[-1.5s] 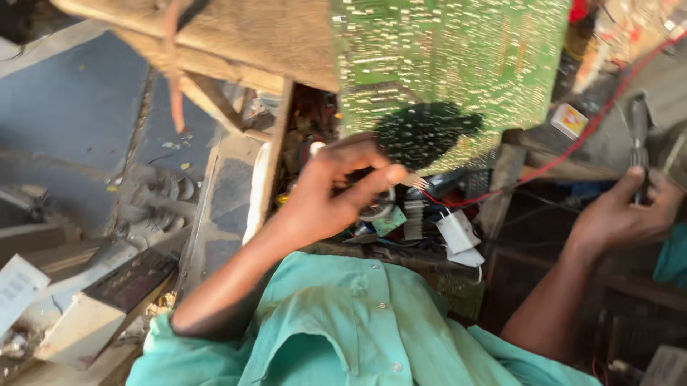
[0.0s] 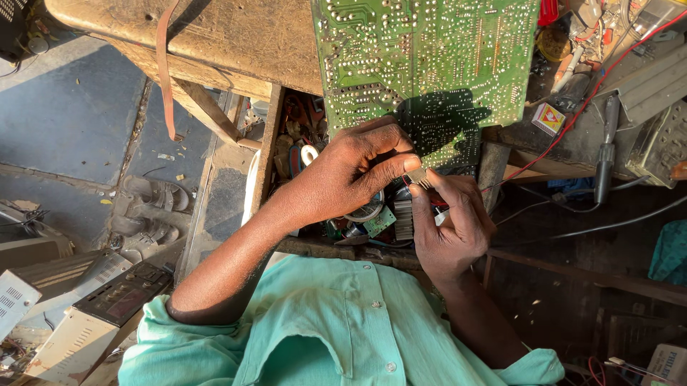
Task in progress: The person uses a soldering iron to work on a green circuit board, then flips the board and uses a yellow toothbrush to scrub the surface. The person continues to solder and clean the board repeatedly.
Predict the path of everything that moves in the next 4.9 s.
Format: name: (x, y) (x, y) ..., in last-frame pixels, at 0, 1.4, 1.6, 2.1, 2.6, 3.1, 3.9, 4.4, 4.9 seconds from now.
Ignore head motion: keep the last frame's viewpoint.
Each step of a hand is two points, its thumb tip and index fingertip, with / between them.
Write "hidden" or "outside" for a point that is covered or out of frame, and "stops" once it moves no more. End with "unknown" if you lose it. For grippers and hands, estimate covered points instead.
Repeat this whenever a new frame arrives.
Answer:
large green circuit board: (427, 59) (427, 59) (427, 59) (419, 69) (436, 62) (431, 14) outside outside outside
small multi-pin electronic component: (419, 180) hidden hidden hidden hidden hidden (502, 40) (522, 29) (525, 25)
left hand: (416, 166)/(408, 161) (286, 172)/(288, 170) (309, 175)/(309, 158) (333, 160)/(330, 150) (364, 137)/(366, 123) (406, 71)/(416, 42) (492, 45)/(506, 30) (522, 26)/outside (522, 27)/outside
right hand: (413, 186)/(430, 172) (549, 109)/(561, 85) (530, 127)/(550, 106) (457, 171)/(466, 150) (416, 191)/(456, 153) (467, 105)/(505, 67) (591, 43)/(592, 20) (583, 58)/(584, 40) (580, 63)/(577, 67)

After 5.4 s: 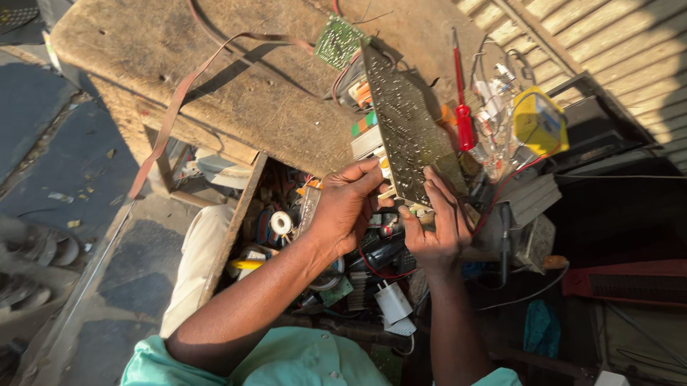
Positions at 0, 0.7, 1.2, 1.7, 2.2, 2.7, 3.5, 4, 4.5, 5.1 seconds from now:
large green circuit board: (408, 131) (390, 157) (393, 161) (392, 168) (385, 168) (397, 163) (404, 167) stops
soldering iron: (506, 242) (506, 242) (506, 242) (506, 242) (508, 232) (538, 254) (429, 256) (419, 258) (406, 259) (401, 263)
left hand: (382, 168)/(392, 162) (340, 212)/(347, 205) (339, 212)/(346, 205) (340, 215)/(346, 208) (336, 213)/(343, 206) (343, 218)/(348, 209) (346, 220)/(354, 206) stops
right hand: (406, 200)/(429, 181) (356, 246)/(373, 229) (360, 246)/(376, 231) (362, 245)/(377, 228) (498, 262)/(516, 261) (545, 286)/(552, 288) (441, 271)/(456, 260) (434, 279)/(436, 263) (419, 292)/(421, 277) (414, 298)/(414, 280)

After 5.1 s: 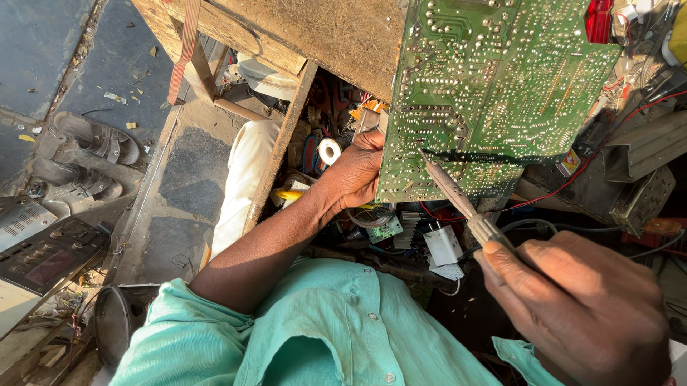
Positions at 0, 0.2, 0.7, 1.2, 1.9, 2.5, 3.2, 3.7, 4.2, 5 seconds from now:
soldering iron: (481, 227) (477, 228) (472, 232) (469, 234) (480, 230) (474, 225) (481, 223) (482, 223) (482, 226) (532, 232)
left hand: (402, 153)/(415, 142) (405, 152)/(414, 145) (403, 152)/(412, 144) (399, 154)/(411, 144) (379, 148)/(396, 140) (370, 150)/(392, 144) (384, 169)/(404, 137) (392, 174)/(408, 139) (400, 171)/(411, 146) (396, 151)/(409, 145)
right hand: (487, 270)/(495, 252) (481, 273)/(488, 255) (472, 277)/(473, 256) (465, 271)/(472, 258) (483, 270)/(489, 253) (474, 264)/(482, 245) (480, 251)/(496, 242) (486, 259)/(500, 244) (486, 258)/(495, 243) (540, 257)/(571, 246)

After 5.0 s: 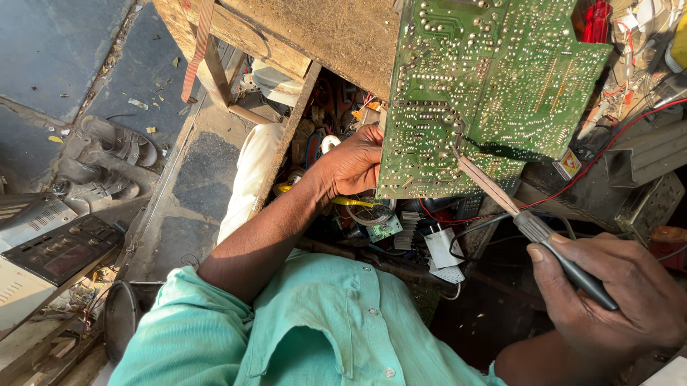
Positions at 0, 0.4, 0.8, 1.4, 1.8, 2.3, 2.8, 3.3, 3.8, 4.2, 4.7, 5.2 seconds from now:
soldering iron: (529, 224) (530, 234) (537, 231) (538, 230) (541, 229) (503, 230) (497, 226) (492, 227) (486, 227) (494, 220) (494, 223) (482, 219)
left hand: (400, 151)/(413, 145) (406, 154)/(419, 144) (407, 156)/(421, 140) (407, 158)/(420, 143) (398, 156)/(406, 125) (404, 157)/(416, 135) (403, 155)/(412, 133) (406, 157)/(414, 140) stops
right hand: (540, 253)/(569, 241) (541, 259)/(567, 257) (550, 257)/(575, 256) (554, 252)/(577, 252) (556, 255)/(577, 255) (514, 250)/(542, 246) (506, 245)/(531, 242) (501, 250)/(523, 241) (496, 253)/(510, 239) (508, 257)/(511, 251) (505, 254)/(508, 252) (487, 253)/(500, 236)

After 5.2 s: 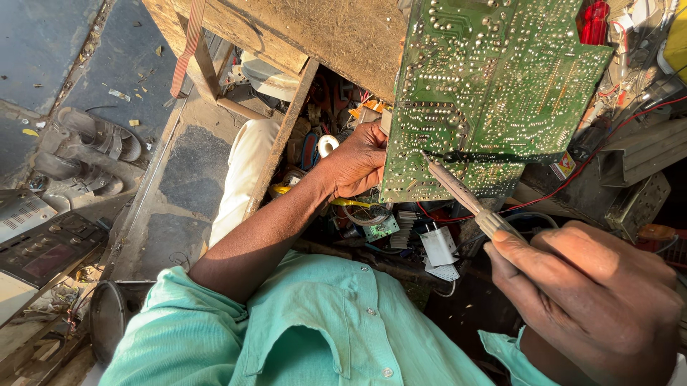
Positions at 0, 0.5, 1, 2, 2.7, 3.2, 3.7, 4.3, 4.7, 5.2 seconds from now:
large green circuit board: (489, 88) (487, 92) (484, 91) (473, 89) (472, 92) (474, 87) (470, 91) (472, 89) (479, 94) (480, 95)
soldering iron: (488, 221) (482, 218) (482, 220) (478, 218) (481, 214) (482, 213) (477, 217) (469, 223) stops
left hand: (405, 153)/(415, 141) (403, 155)/(414, 135) (398, 158)/(410, 144) (392, 157)/(401, 148) (389, 161)/(399, 148) (385, 153)/(396, 137) (387, 156)/(401, 135) (387, 156)/(398, 133) (395, 158)/(404, 130) (397, 160)/(408, 133)
right hand: (492, 255)/(507, 239) (488, 258)/(496, 238) (490, 262)/(499, 246) (479, 253)/(498, 245) (486, 251)/(499, 230) (482, 243)/(501, 232) (479, 247)/(499, 231) (468, 259)/(482, 245) (472, 265)/(486, 255) (477, 267)/(490, 252)

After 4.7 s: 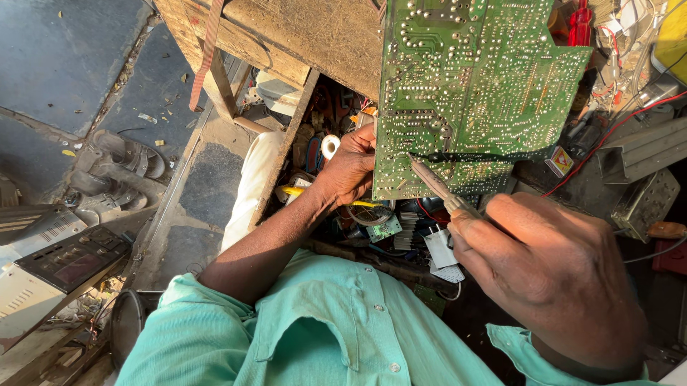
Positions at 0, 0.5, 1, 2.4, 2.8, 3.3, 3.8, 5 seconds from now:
soldering iron: (455, 205) (459, 205) (451, 203) (469, 210) (473, 207) (484, 212) (481, 218) (525, 239)
left hand: (394, 155)/(402, 128) (396, 156)/(407, 131) (393, 155)/(399, 133) (400, 157)/(405, 126) (400, 157)/(409, 125) (400, 156)/(408, 125) (400, 157)/(407, 127) (417, 156)/(419, 133)
right hand: (461, 244)/(472, 232) (466, 247)/(477, 231) (453, 246)/(462, 227) (478, 230)/(486, 213) (478, 233)/(481, 237) (499, 227)/(516, 218) (495, 230)/(502, 223) (542, 256)/(567, 258)

